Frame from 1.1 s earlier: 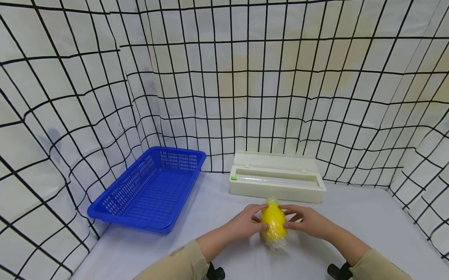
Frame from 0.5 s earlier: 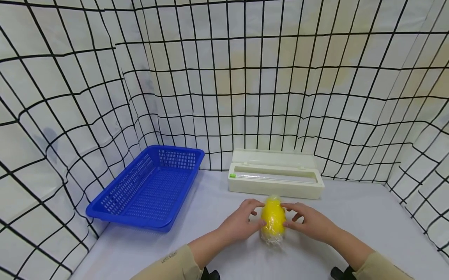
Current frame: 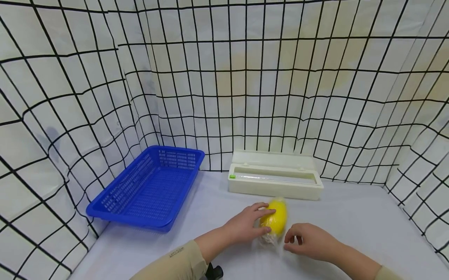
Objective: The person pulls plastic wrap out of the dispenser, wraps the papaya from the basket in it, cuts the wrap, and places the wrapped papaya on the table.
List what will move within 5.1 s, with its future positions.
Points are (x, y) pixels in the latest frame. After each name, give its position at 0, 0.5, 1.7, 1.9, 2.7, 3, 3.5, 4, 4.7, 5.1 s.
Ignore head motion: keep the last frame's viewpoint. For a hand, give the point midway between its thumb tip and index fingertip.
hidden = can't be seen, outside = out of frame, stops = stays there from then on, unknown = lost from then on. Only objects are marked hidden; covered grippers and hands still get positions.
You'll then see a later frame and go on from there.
left hand: (265, 219) (267, 215) (267, 217) (262, 230) (264, 232) (264, 229) (267, 226) (265, 224) (262, 210) (261, 212)
right hand: (275, 244) (277, 248) (279, 242) (277, 244) (275, 235) (276, 228) (276, 226) (273, 222) (270, 212) (270, 213)

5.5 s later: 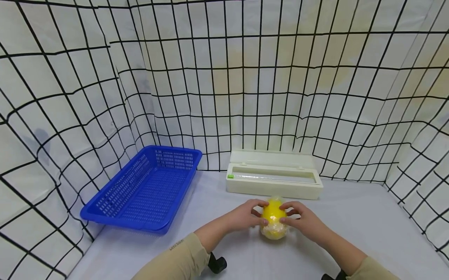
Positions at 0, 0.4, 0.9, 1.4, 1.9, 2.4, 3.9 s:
left hand: (260, 212) (260, 212) (259, 212) (258, 213) (258, 213) (249, 205) (249, 209)

